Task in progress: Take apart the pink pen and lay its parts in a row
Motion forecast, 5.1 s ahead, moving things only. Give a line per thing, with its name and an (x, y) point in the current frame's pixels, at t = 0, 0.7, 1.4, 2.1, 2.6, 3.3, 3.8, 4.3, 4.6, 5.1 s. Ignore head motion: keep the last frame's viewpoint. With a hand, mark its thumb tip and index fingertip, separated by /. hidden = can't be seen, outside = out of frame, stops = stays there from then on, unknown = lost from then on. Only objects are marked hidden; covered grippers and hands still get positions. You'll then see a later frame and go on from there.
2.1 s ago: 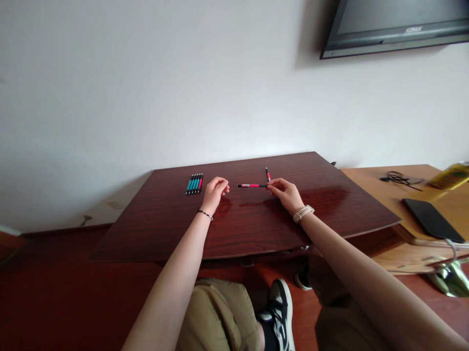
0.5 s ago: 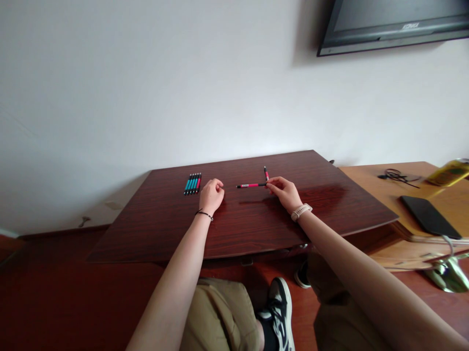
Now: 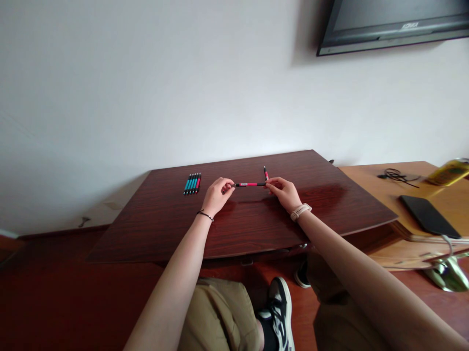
pink pen barrel: (247, 184) (245, 186) (246, 187) (246, 185) (246, 185) (245, 187) (245, 186) (237, 183) stops
black pen grip section: (262, 184) (259, 186) (260, 186) (261, 185) (261, 185) (260, 186) (260, 187) (265, 181) (273, 179) (264, 188)
left hand: (232, 188)/(234, 186) (234, 188)/(235, 187) (234, 185)/(234, 191) (235, 185)/(235, 187) (236, 187)/(236, 181) (234, 185)/(234, 191) (235, 185)/(234, 193) (226, 179)/(224, 194) stops
right hand: (266, 185)/(267, 184) (265, 186)/(266, 187) (266, 186)/(266, 186) (267, 185)/(267, 185) (267, 185)/(267, 185) (267, 186)/(266, 186) (266, 186)/(267, 186) (273, 181)/(273, 182) (279, 179)/(279, 179) (270, 189)/(270, 188)

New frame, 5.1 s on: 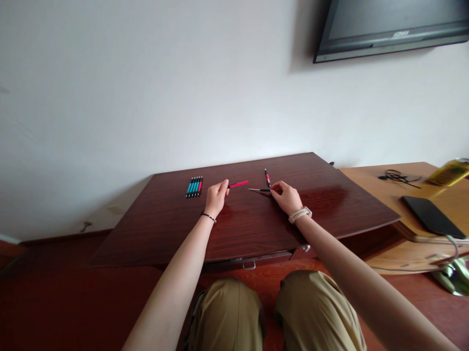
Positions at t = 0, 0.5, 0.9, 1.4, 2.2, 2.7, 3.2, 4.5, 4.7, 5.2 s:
pink pen barrel: (239, 184) (244, 189) (248, 194) (244, 191) (240, 187) (239, 193) (233, 194) stops
left hand: (227, 181)/(226, 196) (232, 185)/(229, 199) (238, 188)/(234, 198) (235, 187)/(235, 192) (237, 188)/(235, 191) (237, 200)/(234, 201) (236, 201)/(232, 202) (244, 207)/(245, 209) (242, 205)/(244, 205) (216, 194)/(219, 195)
right hand: (272, 191)/(272, 191) (271, 191)/(270, 190) (258, 188)/(252, 190) (258, 191)/(253, 191) (256, 196)/(253, 192) (256, 195)/(253, 192) (254, 197)/(252, 194) (245, 201)/(239, 201) (244, 202)/(239, 203) (247, 196)/(247, 198)

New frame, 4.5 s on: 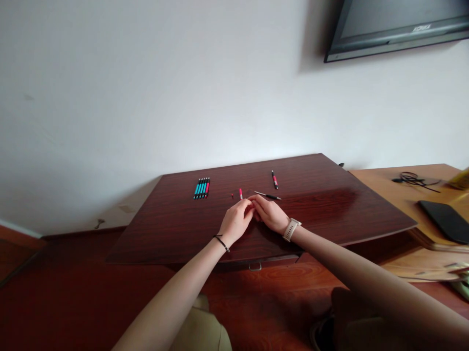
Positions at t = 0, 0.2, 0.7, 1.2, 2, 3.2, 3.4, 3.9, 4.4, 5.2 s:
small white clicker piece: hidden hidden (253, 197) (244, 194) (229, 191) (225, 196) (226, 197) (226, 196) (226, 196) hidden
left hand: (252, 209)/(253, 211) (249, 207)/(252, 207) (224, 196)/(227, 196) (220, 198)/(223, 198) (221, 199)/(223, 197) (218, 198)/(222, 193) (218, 198)/(222, 193) (217, 198)/(221, 193) (225, 198)/(226, 195) (226, 196)/(227, 197)
right hand: (253, 203)/(247, 202) (252, 204)/(247, 205) (255, 198)/(254, 200) (245, 190)/(249, 193) (231, 189)/(230, 190) (229, 196)/(223, 186) (229, 196)/(223, 184) (251, 186)/(247, 174) (263, 191)/(260, 181) (275, 198)/(270, 187)

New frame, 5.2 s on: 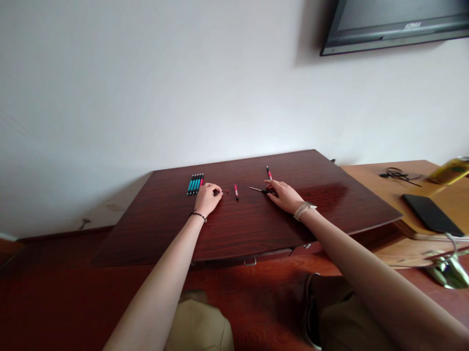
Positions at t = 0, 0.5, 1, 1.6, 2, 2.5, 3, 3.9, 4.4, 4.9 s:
black pen grip section: (267, 192) (268, 192) (262, 193) (260, 195) (283, 190) (283, 192) hidden hidden hidden (287, 195)
white ink refill: (258, 190) (258, 190) (251, 194) (248, 197) (243, 194) (245, 194) (250, 192) (241, 189) (246, 188) (248, 189)
left hand: (220, 193)/(221, 194) (220, 193)/(221, 193) (234, 195)/(235, 192) (235, 198)/(235, 201) (230, 197)/(230, 199) (231, 197)/(231, 200) (237, 195)/(237, 197) (228, 194)/(228, 197) (238, 193)/(237, 196) (248, 202)/(246, 202)
right hand: (270, 194)/(265, 183) (275, 193)/(269, 183) (269, 193)/(264, 185) (267, 195)/(265, 187) (290, 192)/(288, 183) (290, 193)/(285, 180) (267, 192)/(264, 187) (274, 194)/(270, 192) (260, 198)/(253, 184) (251, 194)/(243, 191)

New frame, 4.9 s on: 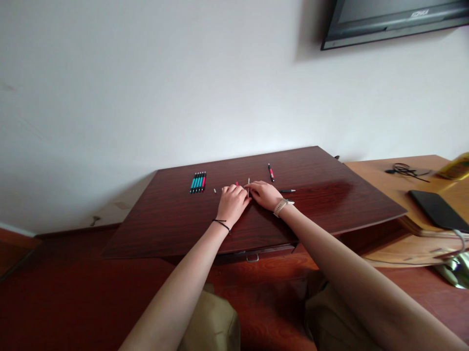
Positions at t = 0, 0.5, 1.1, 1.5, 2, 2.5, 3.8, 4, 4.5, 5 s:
small metal spring: hidden hidden hidden hidden hidden hidden (261, 190) (256, 190) (251, 186) (252, 185)
left hand: (249, 198)/(247, 199) (249, 200)/(247, 200) (252, 212)/(255, 207) (256, 211)/(257, 203) (254, 205)/(255, 203) (254, 209)/(255, 204) (254, 211)/(252, 210) stops
right hand: (252, 191)/(244, 188) (251, 192)/(244, 191) (255, 204)/(249, 197) (258, 204)/(246, 196) (256, 200)/(245, 194) (260, 196)/(249, 190) (265, 193)/(260, 186) (259, 193)/(254, 187) (251, 189)/(247, 179) (256, 187)/(248, 177)

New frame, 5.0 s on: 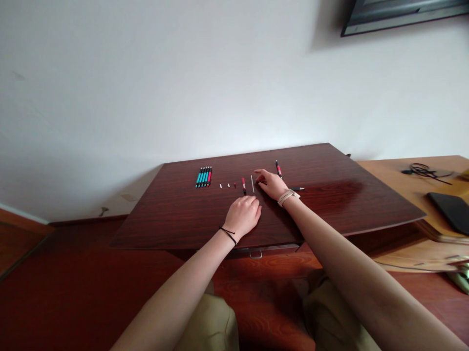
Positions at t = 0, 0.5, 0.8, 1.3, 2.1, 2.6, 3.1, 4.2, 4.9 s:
black pen grip section: (297, 189) hidden hidden hidden hidden hidden hidden (276, 188) (256, 197)
left hand: (260, 207)/(257, 210) (260, 207)/(258, 209) (259, 206)/(258, 209) (259, 206)/(258, 208) (259, 202)/(258, 206) (259, 202)/(259, 205) (259, 202)/(259, 205) (260, 204)/(259, 202) (250, 191)/(248, 202)
right hand: (262, 184)/(254, 173) (271, 176)/(264, 167) (281, 175)/(275, 171) (281, 174)/(277, 171) (264, 184)/(257, 180) (261, 184)/(260, 182) (274, 179)/(268, 173) (277, 183)/(278, 181) (258, 195)/(258, 199)

